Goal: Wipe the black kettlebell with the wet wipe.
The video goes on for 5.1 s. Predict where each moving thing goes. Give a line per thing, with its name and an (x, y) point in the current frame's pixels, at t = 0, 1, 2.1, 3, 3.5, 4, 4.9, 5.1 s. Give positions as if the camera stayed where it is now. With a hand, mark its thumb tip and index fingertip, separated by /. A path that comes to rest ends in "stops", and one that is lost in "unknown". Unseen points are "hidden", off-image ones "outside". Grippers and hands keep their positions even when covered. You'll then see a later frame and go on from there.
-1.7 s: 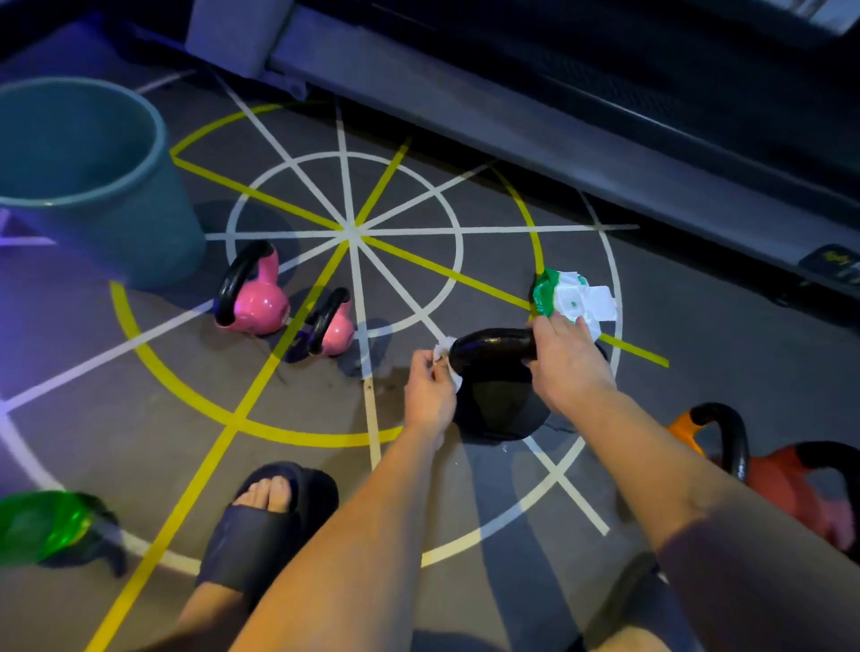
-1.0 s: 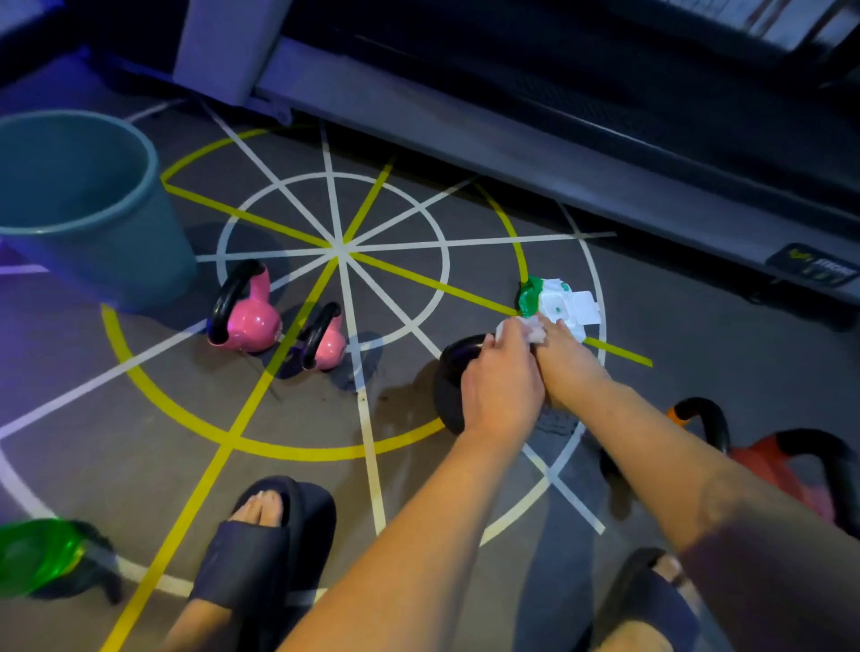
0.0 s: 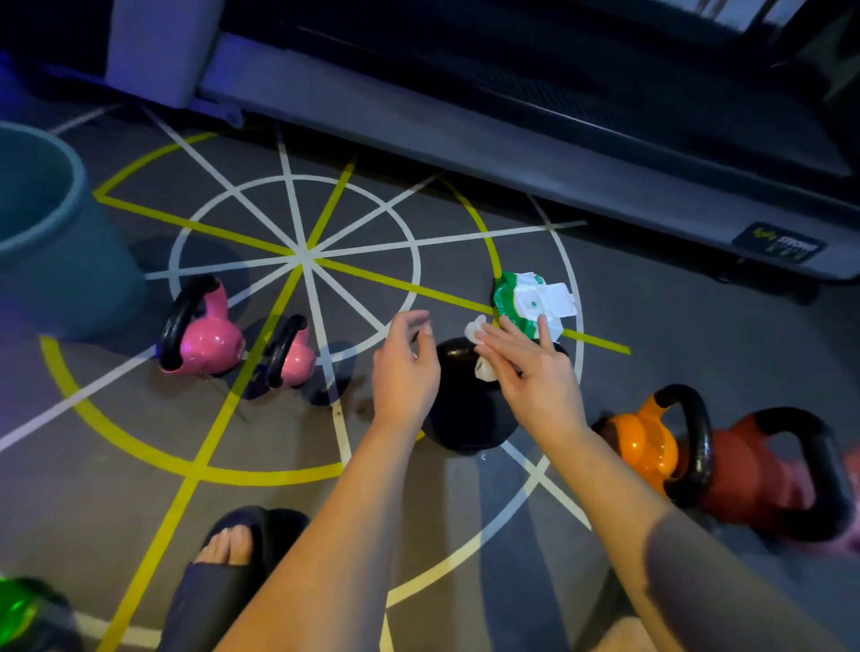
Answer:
black kettlebell: (470, 397) (543, 382) (550, 385) (543, 391) (530, 391) (526, 390) (490, 369) (484, 378)
white wet wipe: (481, 347) (545, 392) (557, 369) (555, 394) (556, 336) (570, 353) (526, 396) (506, 414)
left hand: (425, 326)/(431, 316) (507, 284)/(490, 300) (500, 293)/(489, 309) (501, 295)/(490, 312) (497, 298)/(486, 306) (519, 310)/(496, 318) (511, 295)/(497, 283) (493, 314)/(495, 293)
right hand: (485, 350)/(477, 333) (556, 384)/(543, 378) (566, 382)/(574, 346) (569, 396)/(569, 368) (574, 358)/(560, 328) (574, 359)/(545, 344) (525, 388)/(514, 394) (508, 408)/(490, 407)

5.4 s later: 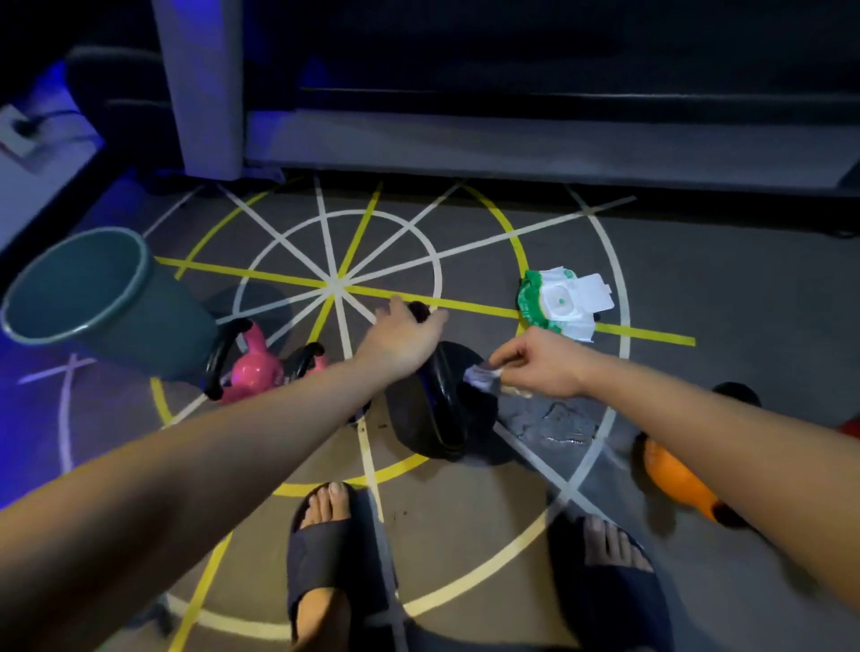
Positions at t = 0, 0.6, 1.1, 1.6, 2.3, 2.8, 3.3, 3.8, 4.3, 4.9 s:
black kettlebell: (438, 394) (427, 370) (411, 370) (431, 357) (419, 351) stops
white wet wipe: (484, 379) (471, 366) (445, 363) (459, 330) (409, 307) (408, 357) (444, 407) (418, 426) (423, 424) (438, 414)
left hand: (443, 309)/(397, 298) (458, 337)/(446, 334) (446, 326)/(455, 304) (450, 289)/(441, 286) (384, 301)/(397, 295) (379, 329)/(391, 322) (398, 352)/(412, 347) (395, 406)/(405, 399) (411, 410)/(406, 413) (416, 411)/(416, 407)
right hand: (503, 377)/(483, 367) (495, 378)/(478, 358) (465, 377)/(450, 342) (481, 341)/(459, 319) (439, 325)/(414, 317) (441, 374)/(418, 360) (456, 424)/(457, 426) (445, 424)/(422, 412) (449, 428)/(426, 415) (459, 398)/(461, 408)

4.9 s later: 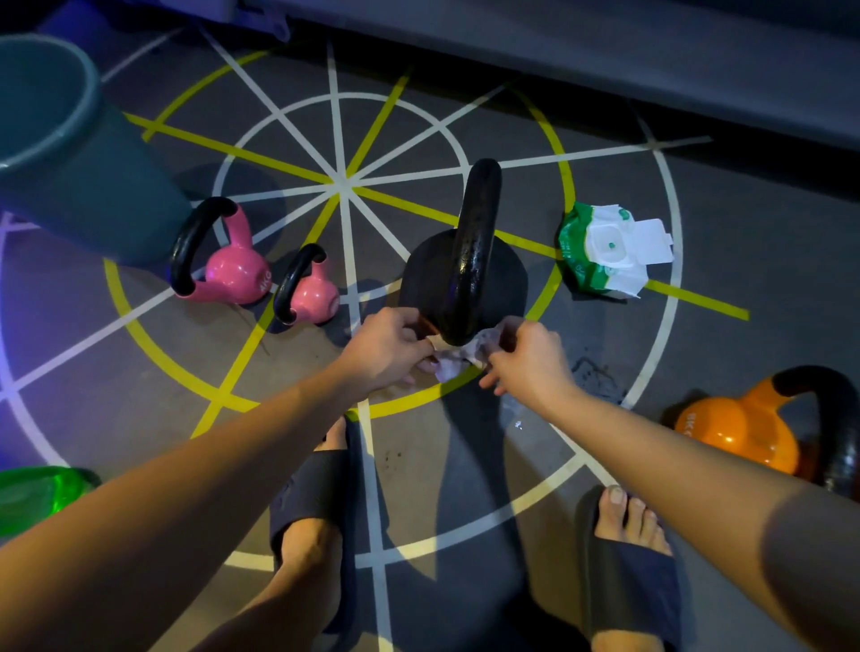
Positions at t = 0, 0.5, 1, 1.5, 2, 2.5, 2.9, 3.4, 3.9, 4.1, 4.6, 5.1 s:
black kettlebell: (465, 269) (465, 269) (465, 269) (465, 269) (477, 253) (490, 269) (492, 240) (507, 236) (500, 235) (498, 236) (493, 238) (488, 249)
white wet wipe: (461, 352) (442, 336) (459, 231) (474, 165) (496, 182) (509, 202) (564, 232) (580, 229) (577, 188) (563, 173) (557, 197) (549, 249)
left hand: (435, 345)/(435, 340) (422, 316)/(413, 313) (470, 199)/(457, 188) (446, 158)/(447, 143) (529, 186)/(487, 169) (506, 214)/(484, 195) (511, 232)/(530, 208) (536, 203)/(550, 165) (490, 111)/(475, 175) (498, 126)/(469, 184) (514, 140)/(489, 170) (532, 135)/(533, 135)
right hand: (490, 337)/(491, 350) (505, 312)/(517, 316) (479, 238)/(483, 206) (494, 151)/(482, 131) (486, 217)/(484, 224) (509, 228)/(510, 241) (550, 257)/(544, 254) (562, 262)/(555, 249) (587, 205)/(581, 197) (576, 187)/(566, 191) (567, 215)/(586, 228) (553, 258)/(565, 283)

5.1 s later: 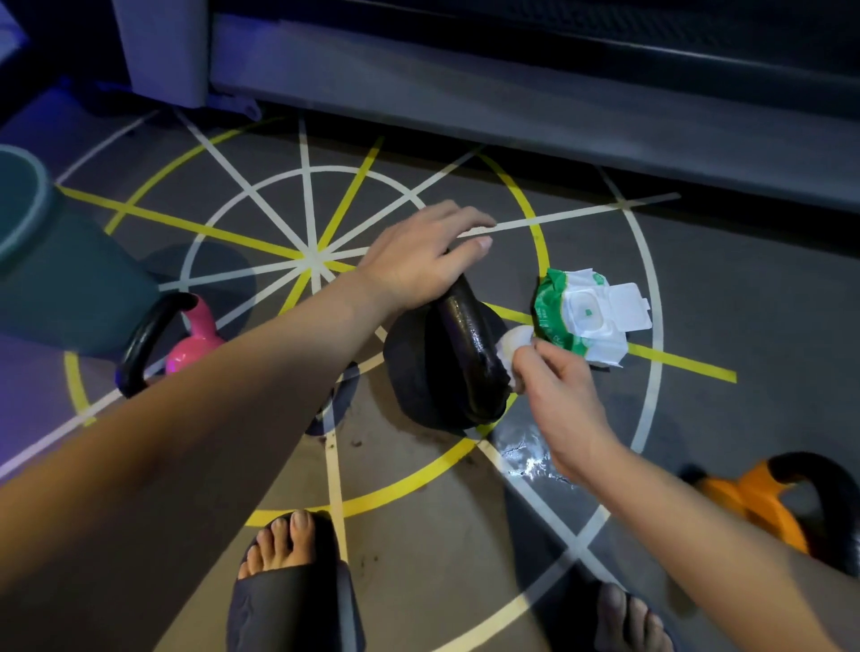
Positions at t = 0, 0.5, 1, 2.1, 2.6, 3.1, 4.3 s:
white wet wipe: (513, 350) (520, 339) (450, 358) (513, 381) (452, 382) (447, 396) (447, 388)
left hand: (487, 235)/(491, 228) (464, 262)/(448, 227) (437, 284)/(436, 230) (448, 426)/(470, 401) (442, 387)/(451, 388) (392, 243)/(410, 237) (458, 262)/(458, 226)
right hand: (518, 360)/(533, 385) (526, 350)/(518, 343) (476, 355)/(479, 344) (520, 387)/(484, 369) (495, 376)/(466, 373) (507, 375)/(480, 379) (512, 364)/(484, 350)

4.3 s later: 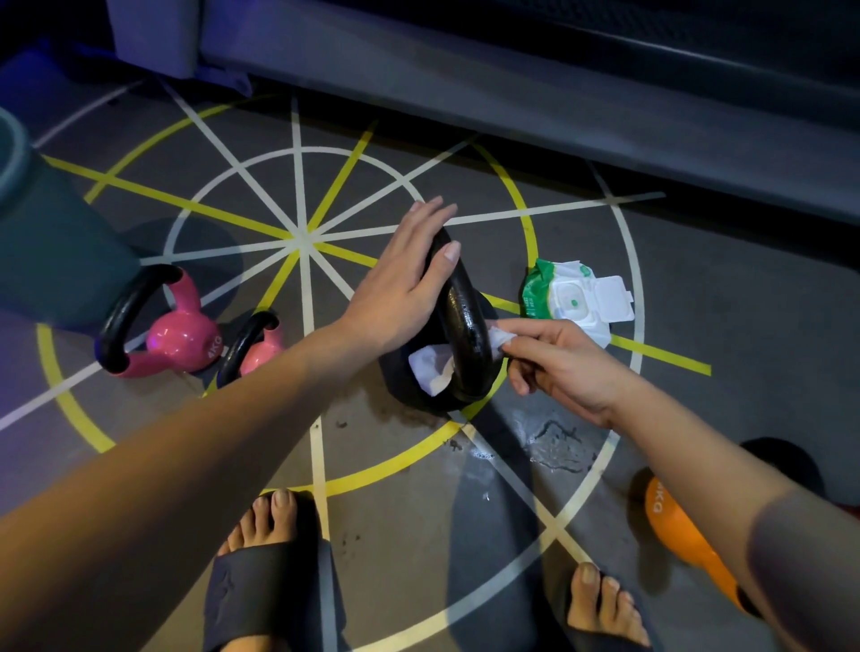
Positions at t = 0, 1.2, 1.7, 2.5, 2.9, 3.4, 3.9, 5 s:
white wet wipe: (435, 366) (433, 373) (436, 384) (433, 386) (437, 383) (432, 350) (428, 360) (429, 358)
right hand: (500, 344)/(474, 329) (469, 348)/(457, 374) (486, 323)/(475, 334) (469, 347)/(464, 382) (484, 333)/(483, 365) (483, 306)/(477, 313) (483, 346)/(480, 380) (479, 344)/(458, 334)

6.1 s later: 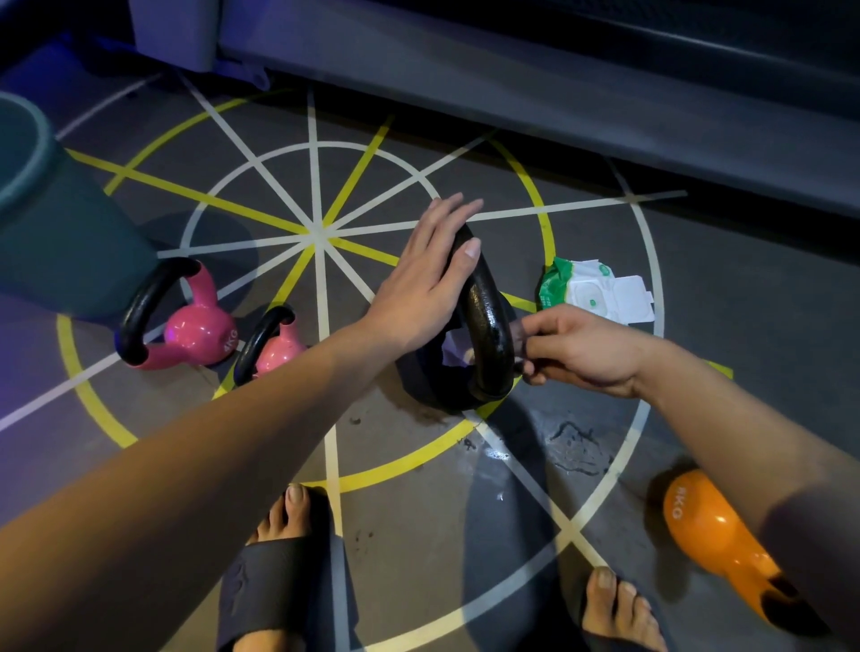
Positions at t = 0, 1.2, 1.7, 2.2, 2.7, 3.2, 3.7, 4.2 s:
white wet wipe: (458, 348) (452, 349) (530, 334) (529, 351) (451, 358) (463, 351) (512, 320) (463, 348)
right hand: (518, 357)/(486, 359) (508, 343)/(479, 331) (540, 309)/(493, 322) (521, 358)/(487, 335) (494, 328)/(492, 335) (479, 342)/(488, 337) (487, 325)/(509, 317) (520, 352)/(482, 343)

